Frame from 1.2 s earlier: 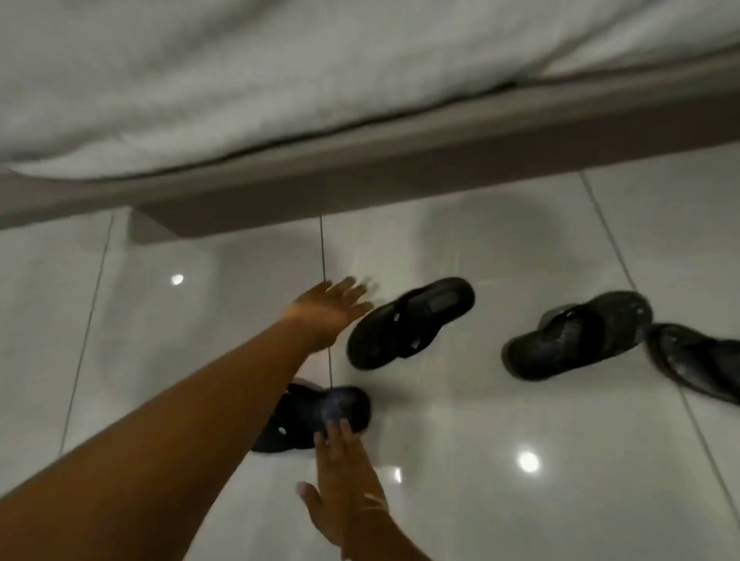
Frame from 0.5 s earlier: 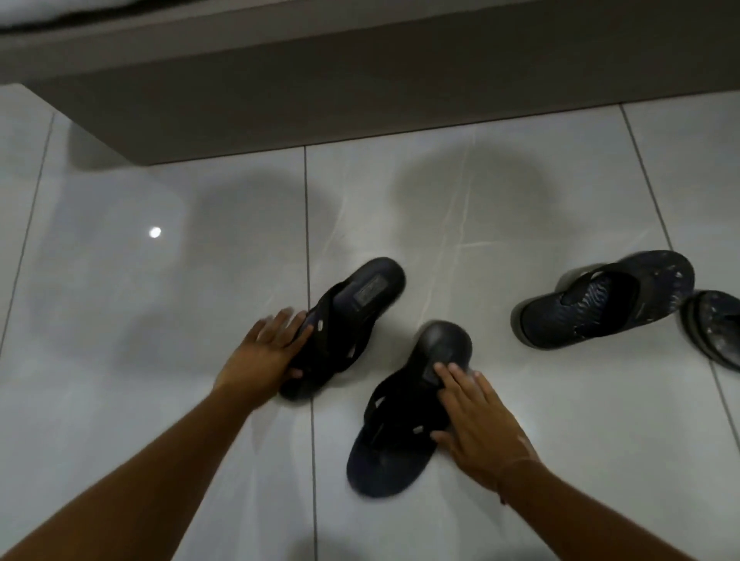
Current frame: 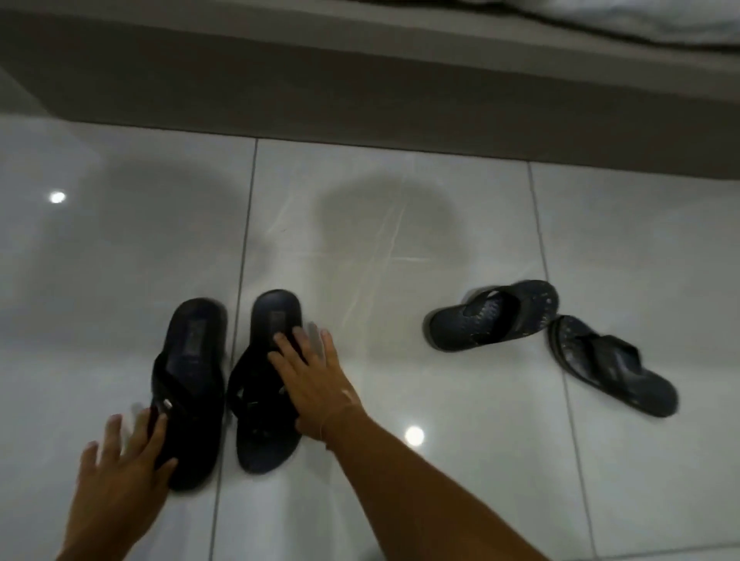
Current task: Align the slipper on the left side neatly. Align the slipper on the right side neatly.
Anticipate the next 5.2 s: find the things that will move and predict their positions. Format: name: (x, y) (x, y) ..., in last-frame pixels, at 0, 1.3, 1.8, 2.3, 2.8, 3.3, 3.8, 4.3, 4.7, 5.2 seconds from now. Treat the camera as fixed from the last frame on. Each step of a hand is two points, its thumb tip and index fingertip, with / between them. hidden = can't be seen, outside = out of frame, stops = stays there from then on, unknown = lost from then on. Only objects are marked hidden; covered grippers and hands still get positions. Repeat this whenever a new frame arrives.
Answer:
black flip-flop with heel label: (191, 391) (217, 385) stops
black flip-flop with heel label: (267, 381) (294, 373) stops
black patterned flip-flop: (491, 316) (479, 349) (492, 318) (506, 372) (472, 373) (479, 371) (473, 365) (476, 359) (499, 338) (466, 340)
black patterned flip-flop: (613, 365) (544, 376) (528, 369) (536, 294) (547, 351) (528, 369) (579, 372) (526, 374) (515, 387) (519, 386)
left hand: (184, 467)/(154, 453) (456, 411)/(456, 370) (481, 388)/(477, 357) (471, 383)/(457, 371) (465, 356)/(463, 324) (485, 369)/(478, 333) (477, 360)/(462, 334) (476, 359)/(483, 327) (497, 348)/(497, 316) (491, 431)/(520, 398)
right hand: (300, 418)/(278, 352) (541, 361)/(554, 379) (553, 316)/(551, 302) (551, 306)/(559, 300) (557, 372)/(541, 334) (544, 382)/(536, 344) (597, 366)/(611, 410) (538, 380)/(546, 414) (556, 365)/(556, 398) (488, 318)/(489, 301)

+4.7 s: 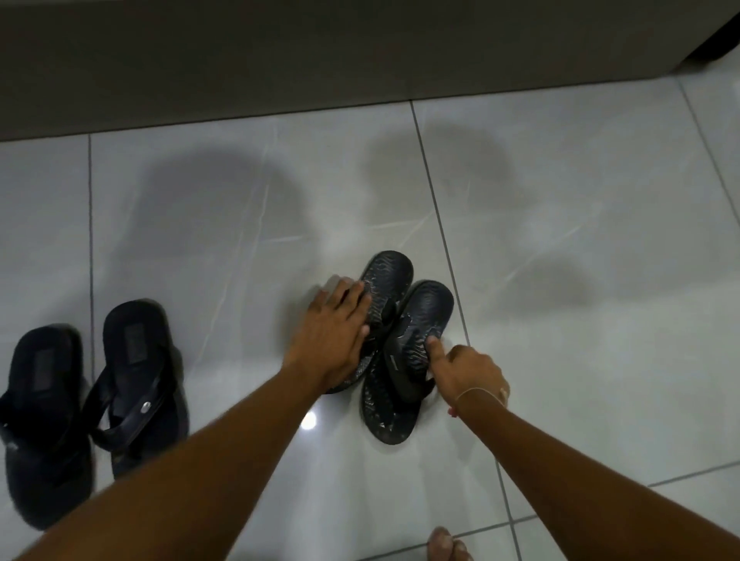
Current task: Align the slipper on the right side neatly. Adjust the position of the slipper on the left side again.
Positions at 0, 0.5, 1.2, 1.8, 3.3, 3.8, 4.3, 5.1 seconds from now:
black flip-flop with heel label: (46, 422) (46, 422) (46, 422) (46, 422) (46, 422) (32, 432) outside outside
black flip-flop with heel label: (141, 387) (141, 387) (141, 387) (141, 387) (141, 387) (110, 407) (38, 460) outside
black patterned flip-flop: (370, 315) (355, 319) (460, 325) (480, 341) (577, 346) hidden hidden hidden
black patterned flip-flop: (406, 361) (421, 356) (339, 321) (418, 320) (506, 349) (506, 349) hidden hidden
left hand: (365, 326)/(368, 290) (387, 411)/(410, 372) (342, 376)/(346, 341) (398, 366)/(409, 308) (442, 426)/(420, 374) (33, 486)/(11, 404) outside outside
right hand: (434, 333)/(444, 367) (372, 292)/(376, 272) (475, 308)/(465, 290) (469, 392)/(476, 341) (542, 446)/(546, 373) (160, 448)/(142, 384) (80, 507)/(66, 442) (57, 533)/(13, 465)

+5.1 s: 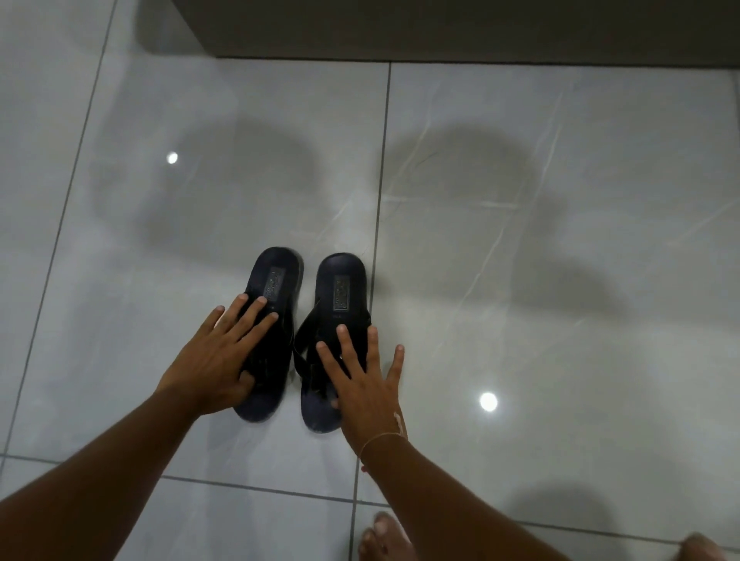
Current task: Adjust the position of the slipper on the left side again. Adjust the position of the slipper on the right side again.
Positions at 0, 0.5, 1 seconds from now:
black flip-flop with heel label: (268, 333) (380, 261) hidden
black flip-flop with heel label: (334, 341) (406, 338) hidden
left hand: (248, 375)/(270, 312) (675, 396)/(677, 318) outside
right hand: (334, 409)/(325, 339) outside outside

